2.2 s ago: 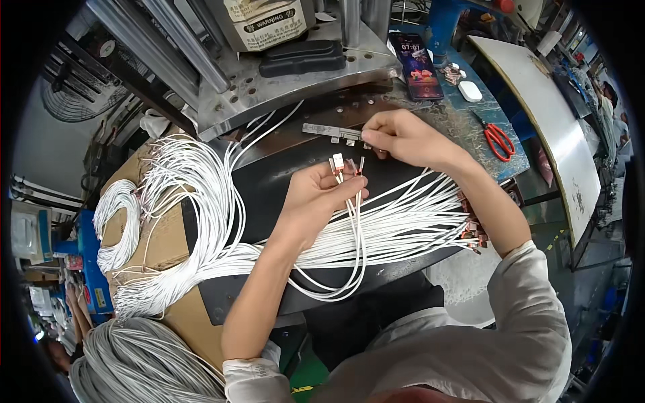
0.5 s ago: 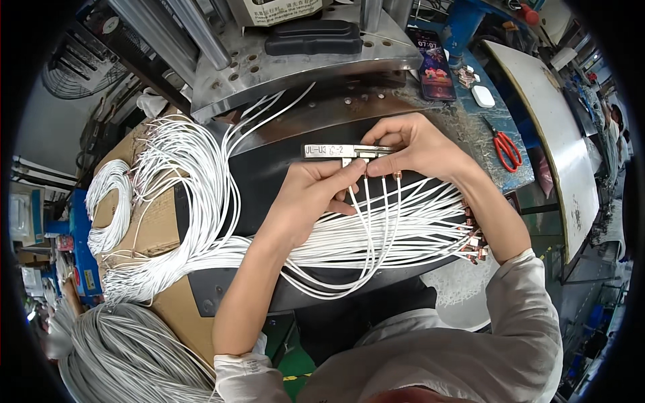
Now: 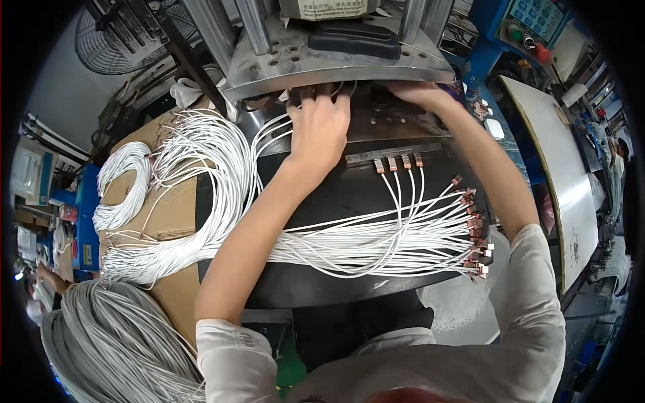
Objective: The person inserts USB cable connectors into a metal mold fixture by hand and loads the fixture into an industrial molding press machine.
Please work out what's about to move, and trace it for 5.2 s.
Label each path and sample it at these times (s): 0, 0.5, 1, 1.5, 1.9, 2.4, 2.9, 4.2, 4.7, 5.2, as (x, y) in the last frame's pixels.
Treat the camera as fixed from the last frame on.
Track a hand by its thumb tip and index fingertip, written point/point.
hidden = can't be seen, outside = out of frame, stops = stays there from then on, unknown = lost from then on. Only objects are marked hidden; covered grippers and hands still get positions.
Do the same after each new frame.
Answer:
metal mold fixture bar: hidden hidden (365, 125) (387, 125) stops
bunch of four white USB cables: (257, 146) (267, 159) hidden hidden hidden hidden hidden hidden hidden hidden
bunch of four white USB cables: (381, 260) (381, 260) (381, 260) (381, 238) (324, 181) (327, 185) (321, 185) (269, 142) stops
left hand: (344, 119)/(346, 102) (335, 152)/(328, 155) (352, 193)/(343, 168) (431, 211)/(406, 193) (374, 107)/(360, 115) (366, 99)/(345, 97) (345, 105)/(317, 92) (378, 317)/(380, 303) (324, 205)/(327, 182) (311, 185)/(307, 175)
right hand: (385, 86)/(381, 77) (389, 81)/(390, 69) (391, 120)/(387, 110) (418, 149)/(410, 143) (381, 67)/(380, 58) (364, 74)/(360, 58) (378, 106)/(378, 96) (411, 341)/(384, 334) (396, 169)/(390, 160) (431, 203)/(427, 191)

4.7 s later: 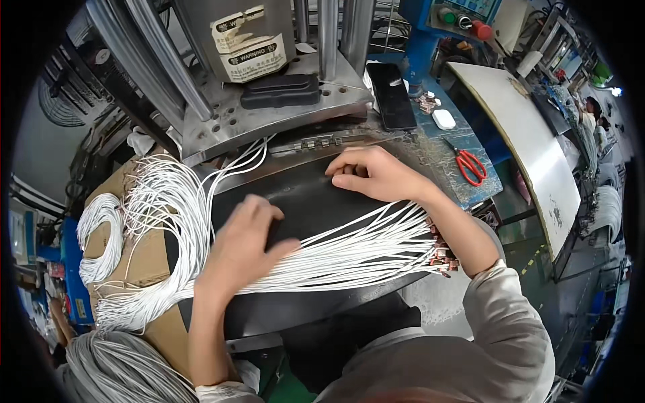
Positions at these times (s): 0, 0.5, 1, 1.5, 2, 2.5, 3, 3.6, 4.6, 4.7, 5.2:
metal mold fixture bar: (317, 143) (317, 143) (317, 143) (303, 145) (309, 158) (304, 157) (308, 164) (315, 179) (319, 173) (336, 171) (334, 168)
bunch of four white USB cables: (217, 179) (217, 179) (217, 179) (217, 179) (217, 179) (217, 179) (217, 179) (217, 179) (217, 179) (217, 179) (210, 196)
bunch of four white USB cables: hidden (266, 200) (266, 194) (318, 297) (327, 296) (327, 295) (332, 294) (337, 297) (339, 296) (346, 283) (343, 276)
left hand: (273, 235)/(271, 213) (253, 221)/(247, 212) (272, 212)/(277, 210) (337, 191)/(343, 195) (337, 206)/(335, 200) (334, 199)/(329, 197) (324, 192)/(329, 200) (324, 198)/(331, 204) (341, 209)/(340, 220) (328, 209)/(320, 215) (284, 135)/(281, 124)
right hand: (338, 185)/(331, 176) (376, 212)/(372, 200) (378, 175)/(370, 167) (332, 150)/(326, 130) (336, 168)/(338, 177) (331, 167)/(328, 180) (329, 189)/(324, 181) (336, 197)/(331, 187) (339, 194)/(334, 183) (348, 182)/(341, 168) (309, 90)/(309, 81)

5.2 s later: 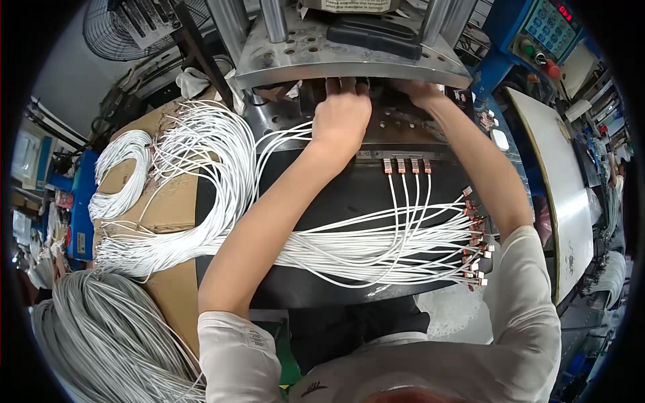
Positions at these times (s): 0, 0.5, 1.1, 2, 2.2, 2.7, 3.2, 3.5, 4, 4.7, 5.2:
metal mold fixture bar: hidden (397, 120) (410, 132) (410, 132) (410, 132) hidden hidden hidden hidden hidden hidden
bunch of four white USB cables: (391, 264) (391, 264) (396, 257) (329, 194) (327, 194) (335, 186) (335, 186) (335, 186) (267, 139) (270, 149) (270, 149)
bunch of four white USB cables: hidden hidden hidden hidden hidden hidden hidden hidden hidden (368, 162) (388, 185)
left hand: (358, 109)/(357, 98) (214, 135)/(211, 132) (427, 231)/(418, 203) (371, 116)/(353, 117) (372, 119)/(353, 108) (305, 312)/(322, 306) (301, 289)/(298, 282) (355, 317)/(358, 330) (330, 180)/(322, 169) (377, 183)/(368, 178) (391, 223)/(372, 217)
right hand: (386, 74)/(387, 66) (431, 119)/(433, 107) (448, 159)/(443, 148) (392, 69)/(393, 54) (383, 84)/(382, 67) (435, 308)/(410, 298) (454, 269)/(423, 264) (469, 278)/(438, 272) (423, 189)/(423, 183) (469, 170)/(469, 175) (487, 191)/(479, 182)

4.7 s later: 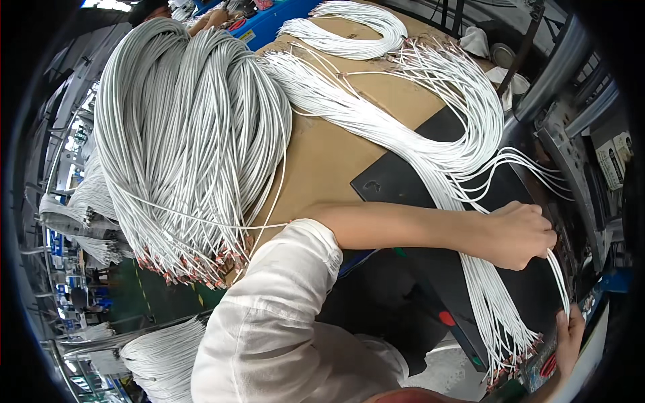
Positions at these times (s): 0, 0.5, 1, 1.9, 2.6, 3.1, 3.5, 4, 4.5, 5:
metal mold fixture bar: hidden hidden hidden (569, 260) (552, 238) (549, 247) (541, 254) (534, 258) stops
bunch of four white USB cables: (501, 157) (501, 157) (501, 157) (501, 157) (501, 157) (501, 157) (501, 157) (501, 157) (495, 152) (482, 122)
bunch of four white USB cables: (534, 237) (524, 263) (471, 319) (469, 316) (484, 314) (493, 315) (496, 317) (504, 321) (511, 321) (511, 321)
left hand: (537, 256)/(535, 247) (514, 288)/(508, 271) (542, 316)/(535, 318) (538, 284)/(533, 287) (532, 276)/(529, 274) (536, 273)/(528, 278) (538, 279)/(525, 284) (529, 264)/(522, 256) (554, 194)/(557, 190) (494, 125)/(496, 100)
right hand: (560, 312)/(556, 316) (548, 337)/(550, 328) (567, 294)/(558, 266) (563, 275)/(555, 267) (555, 267)/(545, 259) (542, 278)/(545, 262) (536, 280)/(544, 263) (546, 273)/(553, 257) (586, 195)/(588, 188) (575, 261)/(581, 253)

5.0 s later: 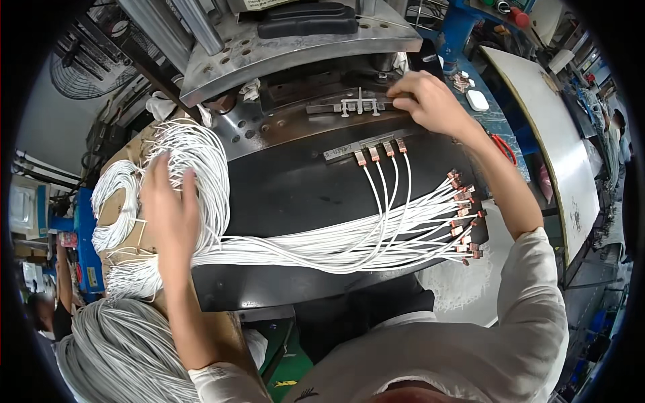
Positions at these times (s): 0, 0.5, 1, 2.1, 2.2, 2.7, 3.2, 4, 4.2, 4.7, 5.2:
metal mold fixture bar: (370, 144) (361, 142) (303, 62) hidden hidden hidden hidden hidden hidden hidden hidden
bunch of four white USB cables: (375, 247) (375, 247) (305, 202) (233, 165) stops
bunch of four white USB cables: hidden hidden hidden hidden hidden hidden hidden hidden (301, 232) (290, 198) (327, 200)
left hand: (191, 171)/(174, 155) (395, 218)/(381, 186) (346, 119)/(327, 121) (289, 308)/(302, 300) (291, 281)/(298, 275) (287, 255)/(290, 252) (360, 324)/(360, 295) (300, 237)/(298, 221) (303, 240)/(299, 229) (277, 203)/(276, 196) (349, 199)/(344, 212)
right hand: (390, 95)/(387, 83) (413, 132)/(409, 123) (330, 57)/(330, 49) (413, 273)/(398, 265) (413, 260)/(400, 252) (415, 261)/(397, 255) (543, 361)/(553, 329) unknown

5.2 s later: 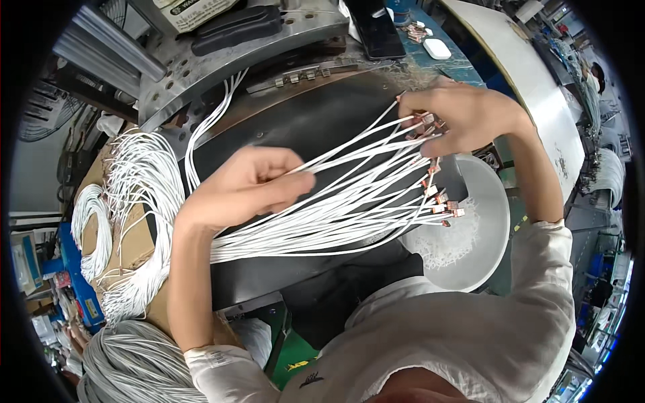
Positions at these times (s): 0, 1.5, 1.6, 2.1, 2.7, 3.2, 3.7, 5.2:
metal mold fixture bar: (300, 77) (290, 95) (294, 95) (306, 98) (307, 108) (316, 114) (315, 108) (320, 105)
bunch of four white USB cables: (287, 176) (325, 251) (331, 246) (333, 242) (332, 241) (337, 237) (345, 220) (345, 220)
left hand: (306, 173)/(304, 187) (329, 141)/(326, 137) (328, 139)/(325, 137) (327, 143)/(327, 147) (329, 143)/(329, 146) (333, 148)/(336, 153) (268, 102)/(259, 82) (354, 214)/(340, 178)
right hand: (425, 141)/(419, 124) (321, 100)/(318, 115) (323, 102)/(320, 114) (330, 127)/(324, 115) (334, 128)/(324, 113) (337, 131)/(327, 113) (306, 55)/(297, 44) (381, 92)/(377, 81)

